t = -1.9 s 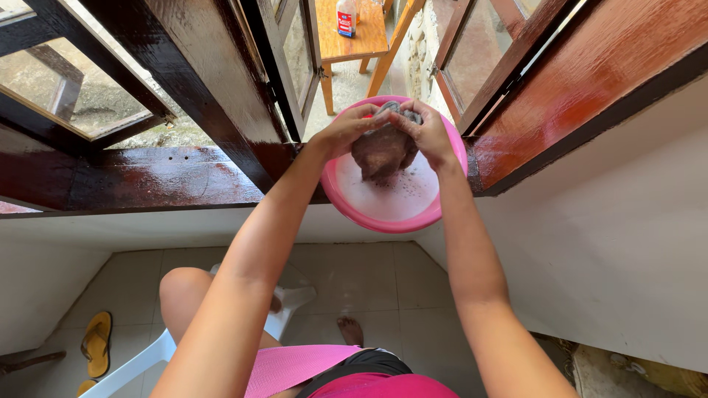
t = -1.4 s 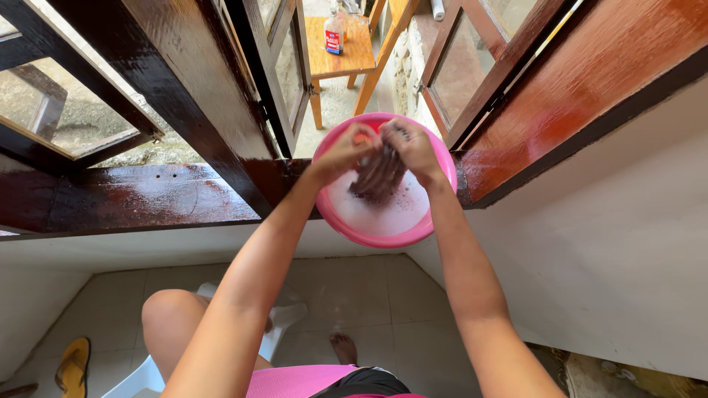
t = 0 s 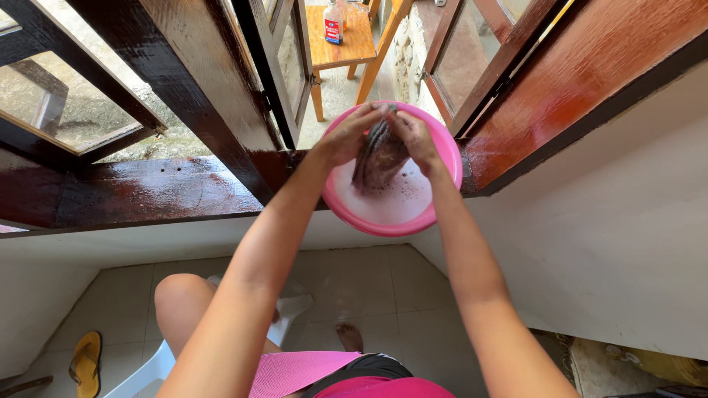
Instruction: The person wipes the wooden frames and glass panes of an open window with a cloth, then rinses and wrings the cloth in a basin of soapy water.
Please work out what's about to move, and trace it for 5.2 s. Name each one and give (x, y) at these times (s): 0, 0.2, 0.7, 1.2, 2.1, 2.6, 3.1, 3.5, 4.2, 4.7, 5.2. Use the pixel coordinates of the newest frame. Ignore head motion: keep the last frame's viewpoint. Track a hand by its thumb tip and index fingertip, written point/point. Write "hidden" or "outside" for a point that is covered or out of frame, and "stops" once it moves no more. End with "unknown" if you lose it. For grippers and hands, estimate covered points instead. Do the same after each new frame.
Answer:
wet gray-brown cloth: (379, 155) (383, 152) (370, 151) (372, 157) (389, 173) (385, 167) (370, 169) (372, 178) (397, 157) (380, 177) (381, 178)
left hand: (381, 115)/(386, 115) (382, 138)/(378, 130) (371, 120)/(379, 127) (369, 123)/(380, 132) (376, 172)/(376, 163) (385, 148)/(383, 142) (375, 123)/(387, 133) (385, 125)/(392, 135) (395, 131)/(393, 142) (382, 123)/(392, 132) (385, 123)/(395, 138)
right hand: (399, 112)/(390, 112) (407, 106)/(405, 110) (363, 129)/(362, 137) (374, 124)/(375, 137) (399, 171)/(396, 156) (397, 175)/(400, 157) (375, 129)/(370, 140) (377, 124)/(381, 149) (418, 112)/(415, 120) (391, 113)/(387, 135) (397, 117)/(390, 140)

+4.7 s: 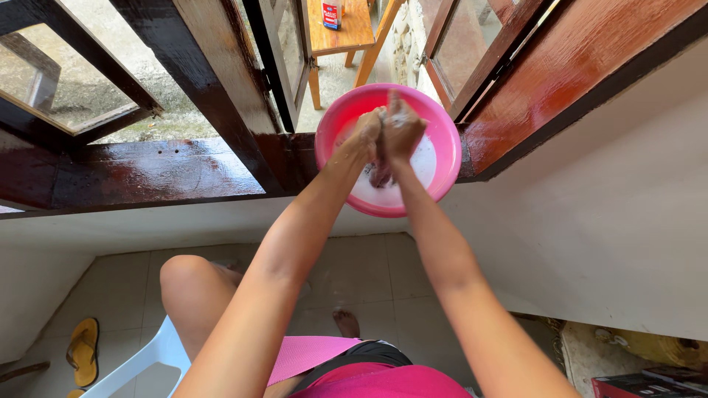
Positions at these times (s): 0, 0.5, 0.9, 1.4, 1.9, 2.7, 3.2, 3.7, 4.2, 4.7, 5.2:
wet gray-brown cloth: (379, 160) (381, 161) (391, 148) (387, 139) (384, 147) (385, 142) (380, 143) (381, 140) (376, 138) (365, 140) (382, 147)
left hand: (382, 106)/(392, 115) (384, 105)/(395, 122) (388, 99)/(389, 105) (383, 103)/(396, 112) (384, 94)/(391, 108) (380, 105)/(394, 117) (380, 106)/(392, 117) (376, 92)/(388, 104) (367, 93)/(382, 107) (375, 104)/(382, 116) (377, 148)/(374, 134)
right hand: (390, 95)/(386, 117) (397, 98)/(390, 122) (387, 111)/(390, 110) (395, 103)/(403, 120) (397, 110)/(395, 109) (394, 91)/(393, 105) (387, 95)/(384, 120) (393, 98)/(389, 103) (381, 98)/(385, 117) (365, 110)/(368, 127) (389, 145)/(385, 131)

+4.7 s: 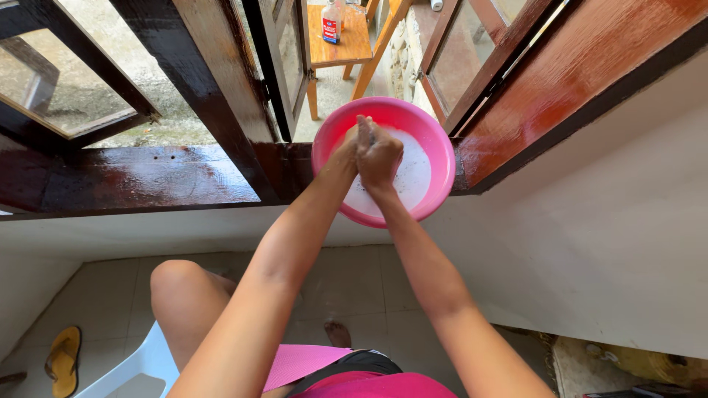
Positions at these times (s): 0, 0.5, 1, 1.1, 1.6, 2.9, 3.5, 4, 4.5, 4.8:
wet gray-brown cloth: (364, 149) (379, 156) (383, 145) (381, 137) (377, 154) (362, 138) (380, 152) (374, 142) (379, 162) (384, 149)
left hand: (375, 114)/(381, 127) (375, 157)/(372, 144) (376, 104)/(377, 104) (360, 88)/(366, 90) (378, 114)/(387, 122) (365, 104)/(374, 121) (383, 111)/(382, 119) (376, 117)/(388, 126) (388, 124)/(392, 134) (378, 97)/(387, 108)
right hand: (366, 121)/(367, 138) (387, 155)/(383, 141) (390, 146)/(391, 139) (403, 125)/(402, 126) (387, 104)/(388, 123) (355, 117)/(369, 134) (394, 112)/(388, 120) (367, 120)/(374, 145) (387, 110)/(383, 132) (396, 118)/(388, 123)

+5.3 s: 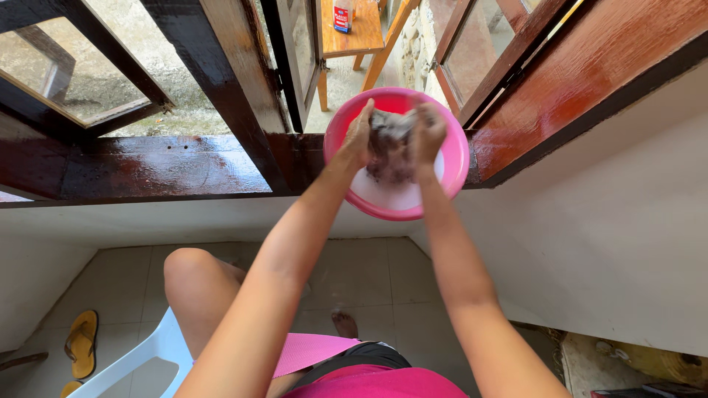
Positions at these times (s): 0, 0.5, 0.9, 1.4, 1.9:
wet gray-brown cloth: (391, 144) (375, 154) (389, 138) (389, 134) (385, 162)
left hand: (379, 103)/(390, 113) (388, 109)/(396, 119) (390, 106)/(400, 119) (391, 106)/(401, 121) (376, 159)/(372, 148)
right hand: (416, 98)/(413, 113) (373, 106)/(379, 129) (395, 95)/(400, 115) (402, 86)/(401, 111) (385, 176)/(386, 153)

